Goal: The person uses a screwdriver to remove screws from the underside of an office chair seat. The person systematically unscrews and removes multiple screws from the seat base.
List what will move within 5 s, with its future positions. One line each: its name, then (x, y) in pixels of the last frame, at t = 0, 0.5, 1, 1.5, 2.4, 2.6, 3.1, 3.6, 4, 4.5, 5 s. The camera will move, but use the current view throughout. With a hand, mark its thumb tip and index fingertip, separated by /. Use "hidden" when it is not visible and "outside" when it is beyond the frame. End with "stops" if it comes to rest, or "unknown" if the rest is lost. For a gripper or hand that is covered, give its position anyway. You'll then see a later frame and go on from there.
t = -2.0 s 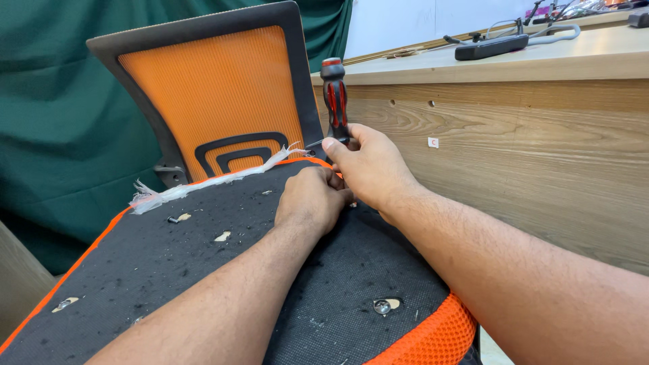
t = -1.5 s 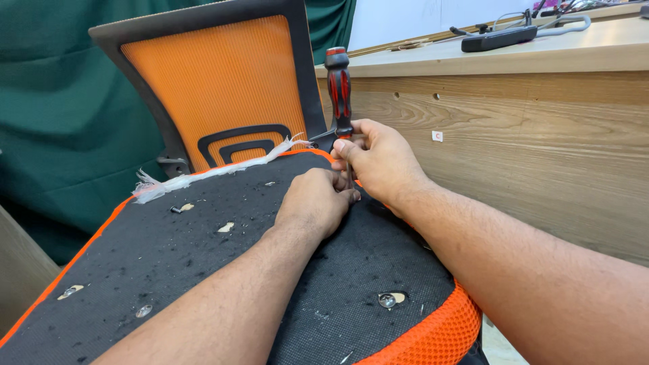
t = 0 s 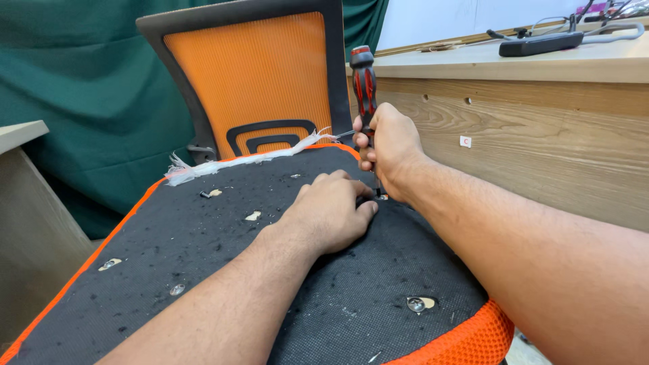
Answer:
red and black screwdriver: (368, 117) (371, 113) (374, 116) (377, 117) (382, 119) (383, 114) (382, 116) (374, 111) (377, 113) (386, 113) (374, 110)
left hand: (374, 209)/(368, 199) (387, 211)/(380, 206) (386, 216)/(379, 212) (389, 216)/(380, 207) (383, 217)/(375, 207) (385, 215)/(375, 203) (384, 197)/(374, 196) (386, 197)/(373, 198) (386, 198)/(375, 195) (386, 201)/(374, 199) (384, 199)/(369, 195)
right hand: (374, 121)/(360, 127) (379, 98)/(360, 128) (387, 99)/(364, 132) (388, 99)/(380, 142) (393, 113)/(373, 129) (393, 118)/(372, 133) (389, 118)/(372, 139) (378, 95)/(365, 126) (384, 87)/(365, 123) (384, 65)/(381, 113) (352, 81)/(352, 105)

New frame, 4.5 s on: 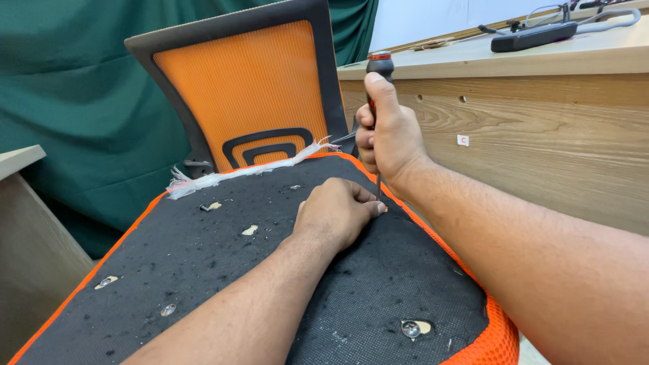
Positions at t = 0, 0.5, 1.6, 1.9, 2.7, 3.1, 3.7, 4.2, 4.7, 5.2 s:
red and black screwdriver: (379, 122) (367, 118) (367, 117) (367, 118) (372, 121) (387, 120) (380, 123) (379, 124) (371, 123) (368, 121)
left hand: (383, 210)/(372, 208) (382, 208)/(367, 205) (375, 188)/(368, 186) (376, 189)/(368, 188) (379, 198)/(370, 197) (314, 171)/(348, 173) (308, 169)/(338, 178) (317, 177)/(332, 193) (321, 182)/(324, 192) (287, 182)/(309, 170)
right hand: (375, 73)/(374, 121) (342, 91)/(344, 115) (351, 117)/(357, 117) (356, 105)/(360, 111) (376, 90)/(357, 123) (384, 118)/(369, 140) (381, 127)/(365, 139) (380, 121)/(368, 138) (377, 109)/(362, 143) (381, 109)/(360, 154)

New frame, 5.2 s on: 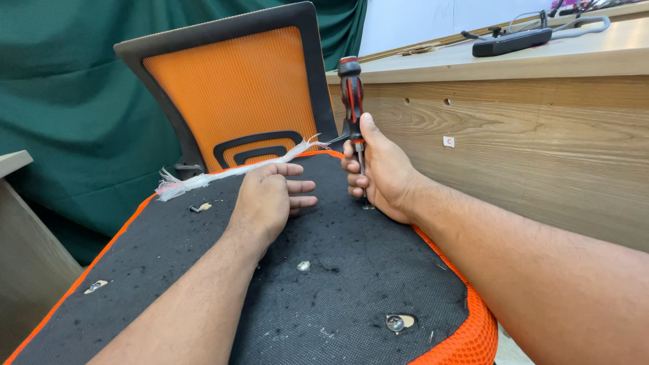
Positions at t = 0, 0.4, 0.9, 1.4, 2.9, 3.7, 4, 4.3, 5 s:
left hand: (278, 183)/(300, 171) (289, 189)/(301, 173) (292, 194)/(307, 181) (293, 193)/(307, 180) (260, 178)/(250, 161) (319, 189)/(321, 182) (360, 209)/(354, 209) (370, 207)/(359, 204) (371, 212)/(362, 214)
right hand: (369, 113)/(349, 155) (361, 109)/(346, 143) (375, 111)/(352, 146) (363, 98)/(348, 140) (357, 89)/(341, 143) (329, 118)/(342, 145) (330, 119)/(337, 139) (326, 126)/(351, 128) (356, 113)/(356, 139)

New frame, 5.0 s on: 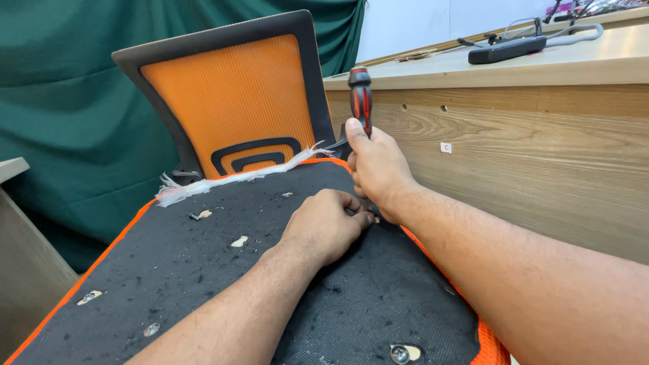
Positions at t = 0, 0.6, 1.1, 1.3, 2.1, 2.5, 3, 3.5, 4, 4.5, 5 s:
red and black screwdriver: (364, 130) (364, 129) (356, 133) (351, 133) (367, 127) (382, 128) (370, 124) (372, 124) (372, 130) (368, 126) (336, 135)
left hand: (369, 219)/(360, 221) (379, 222)/(365, 218) (382, 224)/(367, 222) (382, 221)/(366, 218) (384, 219)/(364, 224) (386, 213)/(379, 209) (381, 204)/(372, 205) (384, 207)/(366, 210) (389, 212)/(367, 219) (383, 219)/(366, 213) (264, 224)/(252, 211)
right hand: (352, 121)/(353, 147) (342, 121)/(352, 128) (338, 121)/(351, 140) (330, 126)/(338, 144) (347, 116)/(352, 124) (358, 106)/(375, 125) (346, 127)/(362, 119) (351, 120)/(367, 123) (345, 112)/(369, 128) (341, 116)/(358, 133) (324, 115)/(324, 123)

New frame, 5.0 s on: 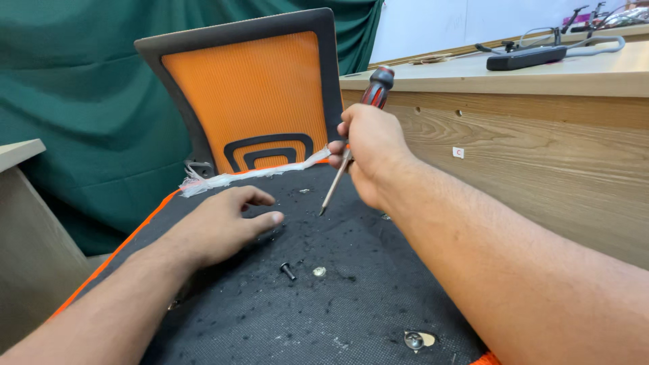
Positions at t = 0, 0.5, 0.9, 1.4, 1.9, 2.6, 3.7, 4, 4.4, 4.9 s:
red and black screwdriver: (357, 134) (304, 194) (293, 183) (213, 183) (182, 192) (159, 187) (178, 188) (172, 189) (189, 194) (161, 193)
left hand: (282, 219)/(269, 205) (178, 235)/(142, 233) (188, 240)/(138, 242) (197, 244)/(162, 236) (185, 271)/(200, 270) (192, 275)/(190, 279) (197, 280)/(195, 287) (202, 279)/(200, 292) (205, 282)/(195, 291) (181, 266)/(206, 252)
right hand: (347, 114)/(345, 122) (300, 167)/(300, 181) (281, 172)/(291, 168) (191, 178)/(211, 171) (160, 190)/(178, 173) (143, 196)/(151, 167) (164, 198)/(168, 185) (137, 166)/(155, 187) (156, 200)/(186, 190) (143, 207)/(149, 200)

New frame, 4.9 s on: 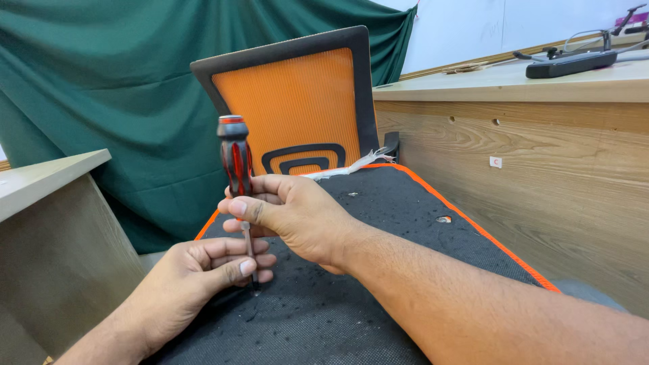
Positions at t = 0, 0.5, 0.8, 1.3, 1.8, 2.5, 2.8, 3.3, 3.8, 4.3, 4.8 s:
red and black screwdriver: (241, 191) (248, 192) (232, 198) (236, 195) (242, 193) (230, 195) (229, 195) (245, 191) (228, 194) (232, 194) (243, 193)
left hand: (252, 259)/(269, 248) (257, 267)/(256, 268) (257, 267)/(268, 258) (263, 273)/(252, 274) (263, 266)/(263, 262) (265, 271)/(243, 272) (267, 268)/(257, 271) (264, 271)/(250, 269) (258, 264)/(268, 265) (263, 268)/(260, 270) (266, 266)/(257, 267)
right hand: (231, 201)/(228, 197) (233, 212)/(237, 202) (225, 217)/(217, 210) (235, 213)/(227, 201) (231, 211)/(230, 199) (237, 202)/(227, 189) (228, 216)/(224, 197) (227, 208)/(227, 184) (233, 205)/(224, 194) (234, 202)/(231, 187) (245, 201)/(238, 183)

